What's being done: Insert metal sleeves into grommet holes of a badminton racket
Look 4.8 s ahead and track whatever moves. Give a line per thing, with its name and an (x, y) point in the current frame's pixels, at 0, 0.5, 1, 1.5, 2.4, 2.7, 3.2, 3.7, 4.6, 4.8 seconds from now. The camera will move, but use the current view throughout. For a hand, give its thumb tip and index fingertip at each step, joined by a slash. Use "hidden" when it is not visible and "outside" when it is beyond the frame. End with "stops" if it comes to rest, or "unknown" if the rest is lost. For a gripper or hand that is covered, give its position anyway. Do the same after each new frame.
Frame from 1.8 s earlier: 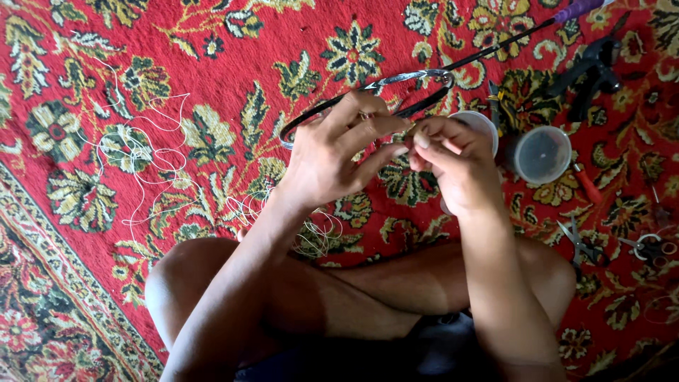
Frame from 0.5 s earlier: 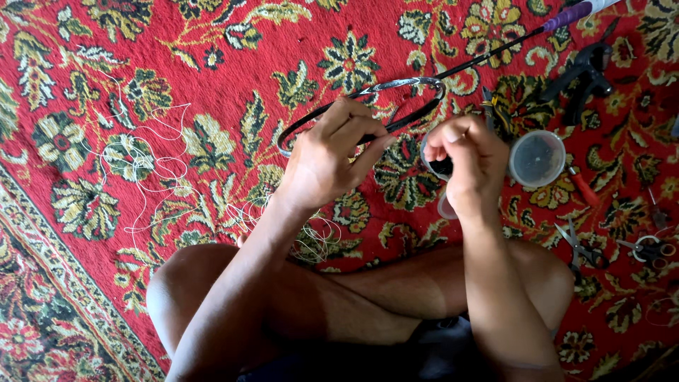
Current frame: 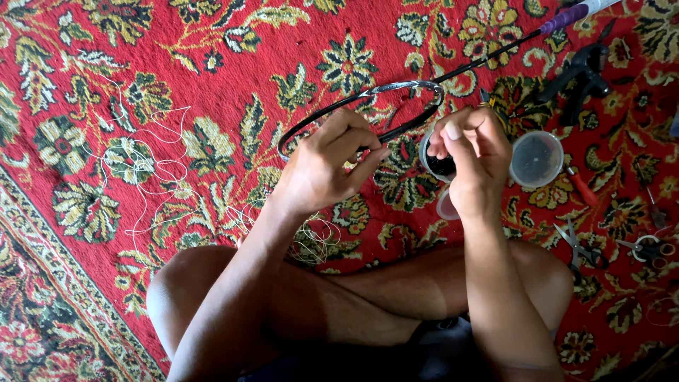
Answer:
tiny dark sleeve: (447, 123) (416, 126) (402, 142) (397, 147) (392, 156) (398, 155) (396, 155) (390, 157) (389, 157) hidden
left hand: (383, 149)/(377, 149) (386, 150)/(382, 150) (387, 151)/(381, 149) (384, 155)/(388, 142) (385, 163)/(395, 149) (386, 167)/(392, 154) (387, 162)/(391, 153) (374, 169)/(378, 159) (375, 167)/(378, 161) (384, 162)/(386, 152)
right hand: (449, 128)/(443, 136) (425, 136)/(421, 128) (404, 139)/(405, 139) (402, 148)/(407, 153) (392, 155)/(396, 155) (398, 157)/(395, 148) (400, 158)/(395, 152) (395, 162)/(395, 149) (390, 164)/(395, 151) (432, 127)/(438, 116)

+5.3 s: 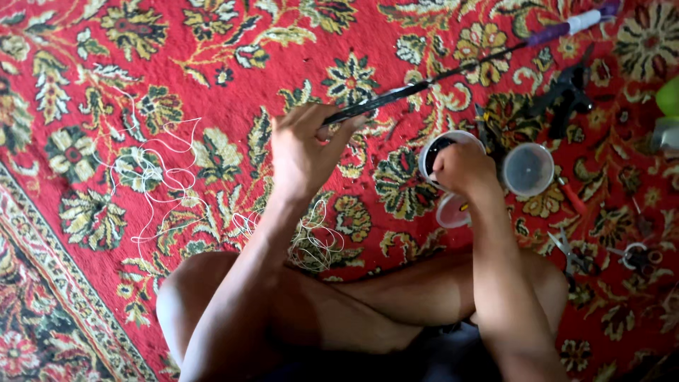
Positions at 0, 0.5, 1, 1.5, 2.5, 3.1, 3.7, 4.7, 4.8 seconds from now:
black badminton racket with purple grip: (429, 82) (436, 82) (440, 80) (446, 81) (452, 81) (449, 79) (456, 81) (448, 76) (446, 75)
tiny dark sleeve: hidden (445, 163) (465, 145) (408, 148) (403, 152) (429, 152) (422, 149) (405, 150) (403, 150)
left hand: (361, 123)/(344, 117) (382, 135)/(366, 127) (389, 146)/(379, 133) (395, 149)/(393, 134) (389, 156)/(401, 142) (392, 149)/(394, 138) (389, 144)/(392, 135) (396, 151)/(404, 138) (396, 151)/(404, 138)
right hand: (439, 167)/(431, 170) (452, 166)/(449, 160) (477, 155)/(471, 145) (416, 156)/(412, 146) (409, 165)/(416, 154) (437, 158)/(446, 146) (428, 152)/(441, 135) (412, 152)/(427, 136) (412, 152)/(432, 135)

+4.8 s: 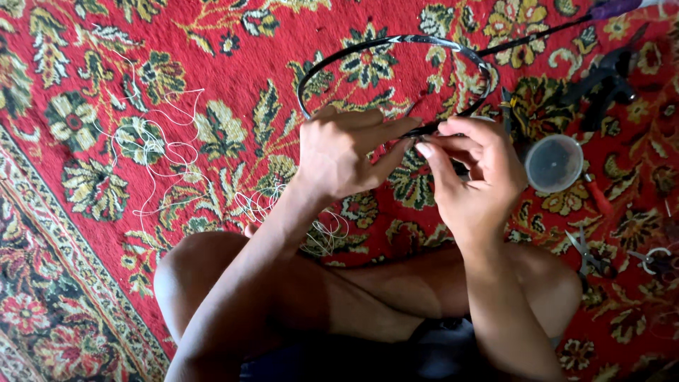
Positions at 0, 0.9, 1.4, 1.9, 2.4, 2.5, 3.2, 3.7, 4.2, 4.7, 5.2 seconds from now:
tiny dark sleeve: hidden hidden hidden hidden hidden hidden (485, 135) (429, 140) (421, 141) stops
left hand: (410, 140)/(420, 125) (410, 143)/(423, 128) (403, 151)/(409, 136) (401, 152)/(388, 150) (404, 123)/(371, 124) (403, 124)/(373, 120) (407, 128)/(389, 115) (418, 135)/(404, 122) (417, 143)/(406, 134) (409, 144)/(390, 148) (417, 141)/(384, 153)
right hand: (428, 141)/(452, 124) (421, 145)/(450, 115) (415, 144)/(422, 128) (411, 145)/(417, 134) (447, 159)/(455, 150) (444, 168)/(448, 162) (490, 135)/(494, 131) (431, 146)/(459, 125) (421, 148)/(452, 117) (423, 143)/(426, 127) (426, 142)/(428, 124)

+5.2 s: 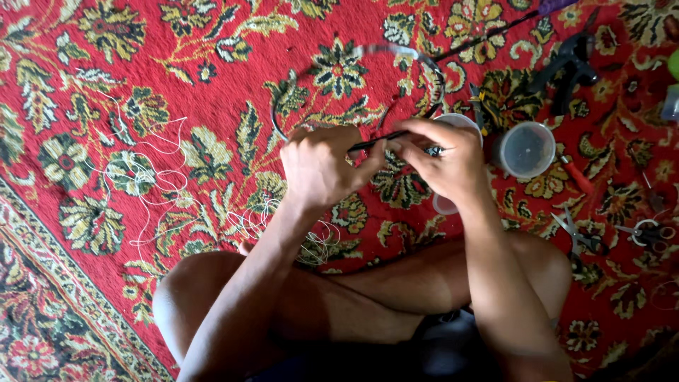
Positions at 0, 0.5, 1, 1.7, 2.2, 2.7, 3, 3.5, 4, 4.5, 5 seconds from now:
black badminton racket with purple grip: (434, 59) (419, 29) (418, 21) (418, 19) (416, 19) (415, 17) (416, 16) (413, 10) (414, 11) (417, 12) (421, 25)
tiny dark sleeve: hidden hidden (437, 150) (457, 129) (424, 126) (393, 133) (390, 135) (415, 122) (427, 114) (424, 116) (401, 131)
left hand: (384, 143)/(356, 157) (367, 115)/(352, 113) (388, 137)/(392, 111) (387, 137)/(388, 113) (382, 137)/(382, 112) (386, 142)/(383, 124) (382, 138)/(383, 130) (345, 124)/(350, 123) (357, 129)/(357, 127) (366, 133)/(363, 132) (379, 149)/(387, 130)
right hand: (396, 142)/(394, 125) (433, 159)/(433, 151) (440, 151)/(438, 149) (465, 139)/(458, 129) (431, 134)/(429, 125) (406, 137)/(399, 132) (390, 139)/(391, 135) (416, 128)/(416, 117) (428, 122)/(431, 108) (428, 125)/(428, 110) (405, 138)/(407, 126)

